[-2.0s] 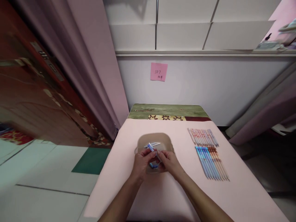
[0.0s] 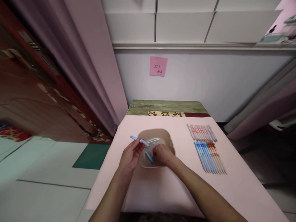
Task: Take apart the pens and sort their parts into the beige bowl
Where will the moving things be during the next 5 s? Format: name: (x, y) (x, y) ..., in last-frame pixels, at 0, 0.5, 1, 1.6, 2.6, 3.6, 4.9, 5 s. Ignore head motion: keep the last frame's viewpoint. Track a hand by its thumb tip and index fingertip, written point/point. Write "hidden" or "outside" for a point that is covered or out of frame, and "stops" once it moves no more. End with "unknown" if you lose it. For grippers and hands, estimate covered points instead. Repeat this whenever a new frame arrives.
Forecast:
blue pen: (138, 140) (138, 141) (139, 141) (148, 143) (150, 146) (118, 151) (139, 142) (133, 141)
pale blue pen grip section: (145, 143) (144, 144) (146, 145) (153, 146) (155, 149) (127, 157) (146, 147) (142, 145)
left hand: (139, 141)/(140, 139) (138, 141)/(139, 139) (140, 142)/(140, 140) (151, 144)/(151, 142) (154, 147)/(154, 145) (121, 153)/(123, 149) (141, 144)/(143, 142) (136, 142)/(138, 140)
right hand: (156, 155)/(155, 156) (156, 155)/(155, 157) (155, 157)/(156, 155) (156, 146)/(155, 145) (155, 152)/(158, 147) (124, 138)/(126, 134) (172, 145)/(171, 147) (167, 144)/(165, 145)

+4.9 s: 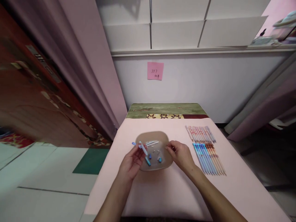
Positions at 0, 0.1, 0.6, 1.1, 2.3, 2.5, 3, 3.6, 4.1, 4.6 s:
blue pen: (136, 145) (131, 144) (131, 144) (145, 146) (142, 146) (134, 142) (133, 143) (147, 147) stops
pale blue pen grip section: (144, 149) (139, 148) (139, 149) (150, 152) (147, 151) (138, 147) (140, 149) (153, 154) (158, 160) (155, 154)
left hand: (139, 146)/(141, 144) (133, 145)/(136, 142) (133, 146)/(135, 143) (144, 147)/(146, 145) (140, 145)/(143, 145) (132, 142)/(135, 141) (133, 143)/(135, 143) (147, 147)/(149, 147) (153, 150)/(154, 150) (149, 147)/(150, 146)
right hand: (169, 147)/(168, 149) (164, 146)/(163, 147) (148, 152)/(148, 153) (156, 145)/(155, 146) (153, 139)/(154, 140) (161, 142)/(161, 143) (156, 148)/(154, 149) (158, 144)/(158, 143) (157, 155)/(157, 155) (162, 147)/(165, 147)

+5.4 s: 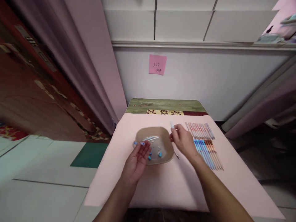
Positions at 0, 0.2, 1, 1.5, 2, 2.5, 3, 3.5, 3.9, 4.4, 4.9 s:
blue pen: (139, 144) (136, 143) (154, 145) (137, 134) (142, 136) (150, 140) (149, 141) (158, 147) stops
pale blue pen grip section: (173, 126) (173, 131) (177, 150) (164, 152) (161, 152) (160, 150) (167, 150) hidden hidden hidden hidden
white ink refill: (176, 155) (176, 155) (166, 150) (151, 142) (154, 144) (154, 139) (157, 144) hidden hidden hidden hidden
left hand: (141, 144)/(144, 142) (137, 143)/(140, 142) (153, 146)/(157, 145) (138, 135)/(140, 134) (142, 136)/(144, 135) (150, 140)/(153, 138) (150, 140)/(153, 140) (155, 144)/(156, 144) stops

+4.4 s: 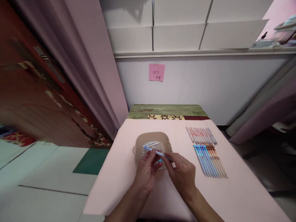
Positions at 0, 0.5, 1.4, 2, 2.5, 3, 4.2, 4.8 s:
blue pen: (157, 152) (157, 154) (154, 155) (151, 153) (152, 153) (153, 155) (171, 160) (172, 158)
left hand: (156, 151)/(156, 150) (155, 150)/(155, 149) (153, 152)/(154, 152) (152, 151)/(153, 152) (144, 144)/(146, 144) (149, 149)/(149, 149) (149, 159)/(152, 157) (150, 154)/(153, 153)
right hand: (165, 157)/(165, 156) (164, 161)/(166, 157) (164, 164)/(162, 161) (159, 163)/(157, 161) (161, 163)/(160, 160) (161, 165)/(159, 162) (174, 167)/(173, 168) (175, 165)/(172, 167)

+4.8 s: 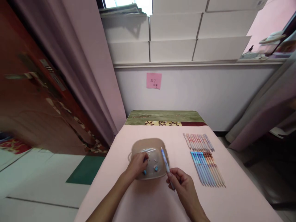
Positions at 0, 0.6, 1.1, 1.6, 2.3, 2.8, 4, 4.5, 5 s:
blue pen: (166, 165) (159, 176) (148, 185) (145, 192) (144, 200) (146, 199) (187, 166) (191, 163) (191, 162)
blue pen cap: (146, 160) (148, 158) (144, 165) (141, 169) (142, 174) (144, 175) (185, 149) (188, 152) (189, 152)
left hand: (145, 162)/(149, 160) (147, 157)/(150, 156) (142, 163)/(146, 163) (140, 169)/(144, 169) (141, 174)/(142, 173) (144, 174)/(143, 174) (111, 168)/(108, 162) (115, 173)/(109, 167) (114, 174)/(110, 168)
right hand: (169, 172)/(167, 175) (164, 185)/(163, 189) (159, 195)/(159, 199) (157, 202)/(157, 206) (152, 210)/(152, 206) (154, 210)/(154, 208) (189, 177)/(191, 174) (193, 167)/(195, 169) (194, 167)/(196, 170)

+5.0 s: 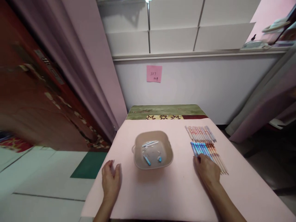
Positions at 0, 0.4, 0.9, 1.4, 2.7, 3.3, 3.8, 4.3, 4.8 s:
light blue pen barrel: (151, 144) (151, 144) (151, 144) (145, 145) (136, 141) (144, 144) (144, 143) (147, 145) (147, 148)
white ink refill: (149, 142) (149, 142) (149, 142) (144, 144) (158, 157) (153, 148) (153, 148) (155, 150) (160, 151)
left hand: (119, 165)/(114, 160) (118, 166)/(113, 161) (117, 164)/(112, 160) (117, 164)/(113, 158) (134, 139)/(135, 139) (141, 140)/(143, 141) (142, 139)/(143, 140) (146, 141)/(147, 143) (148, 147)/(147, 149)
right hand: (197, 157)/(199, 160) (193, 152)/(195, 152) (153, 142)/(152, 144) (150, 142)/(149, 143) (158, 152)/(155, 151) (157, 149)/(157, 154) (158, 151)/(158, 156) (158, 148)/(158, 152) (164, 143)/(161, 140)

